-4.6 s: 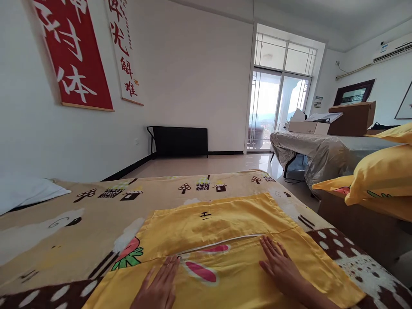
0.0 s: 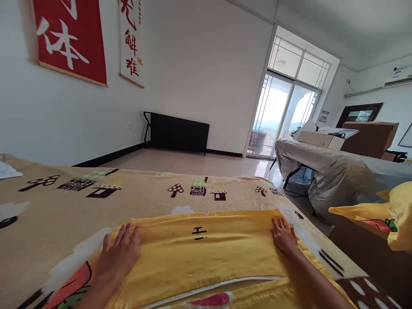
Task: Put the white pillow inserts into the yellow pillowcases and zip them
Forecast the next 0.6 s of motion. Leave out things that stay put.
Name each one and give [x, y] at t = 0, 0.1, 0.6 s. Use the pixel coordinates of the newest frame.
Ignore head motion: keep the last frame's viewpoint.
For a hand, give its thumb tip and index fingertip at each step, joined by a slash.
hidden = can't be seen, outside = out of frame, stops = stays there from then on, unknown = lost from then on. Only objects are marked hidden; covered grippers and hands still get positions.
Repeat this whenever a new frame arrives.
left hand: [135, 241]/[139, 227] [174, 240]/[178, 226] [186, 233]/[184, 220]
right hand: [275, 229]/[274, 218] [250, 230]/[247, 220] [236, 231]/[232, 218]

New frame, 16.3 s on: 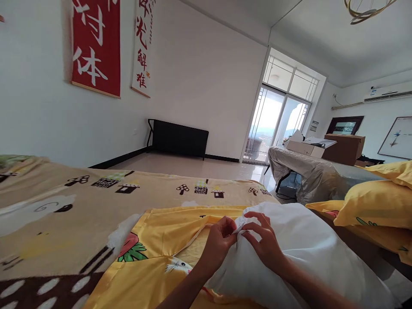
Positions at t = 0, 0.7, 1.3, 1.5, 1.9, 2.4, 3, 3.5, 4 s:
left hand: [241, 235]/[235, 232] [230, 245]/[222, 248] [229, 250]/[224, 246] [233, 254]/[231, 251] [237, 253]/[236, 252] [248, 253]/[243, 258] [216, 258]/[214, 266] [222, 237]/[216, 249] [235, 258]/[244, 254]
right hand: [245, 231]/[242, 231] [265, 212]/[263, 211] [278, 207]/[275, 206] [283, 208]/[280, 206] [295, 204]/[293, 200] [293, 207]/[291, 204] [284, 213]/[280, 211] [289, 213]/[286, 211] [291, 211]/[288, 209]

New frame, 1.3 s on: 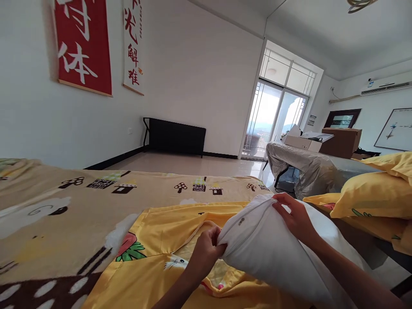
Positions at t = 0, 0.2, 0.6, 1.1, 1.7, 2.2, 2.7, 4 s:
left hand: [225, 247]/[220, 243] [229, 251]/[227, 248] [233, 250]/[231, 248] [243, 250]/[239, 255] [212, 255]/[210, 263] [218, 234]/[212, 247] [230, 255]/[239, 251] [238, 254]/[233, 229]
right hand: [274, 203]/[271, 201] [278, 203]/[276, 202] [291, 199]/[289, 196] [288, 202]/[286, 199] [279, 208]/[276, 207] [284, 209]/[281, 206] [286, 207]/[284, 205] [260, 217]/[257, 219]

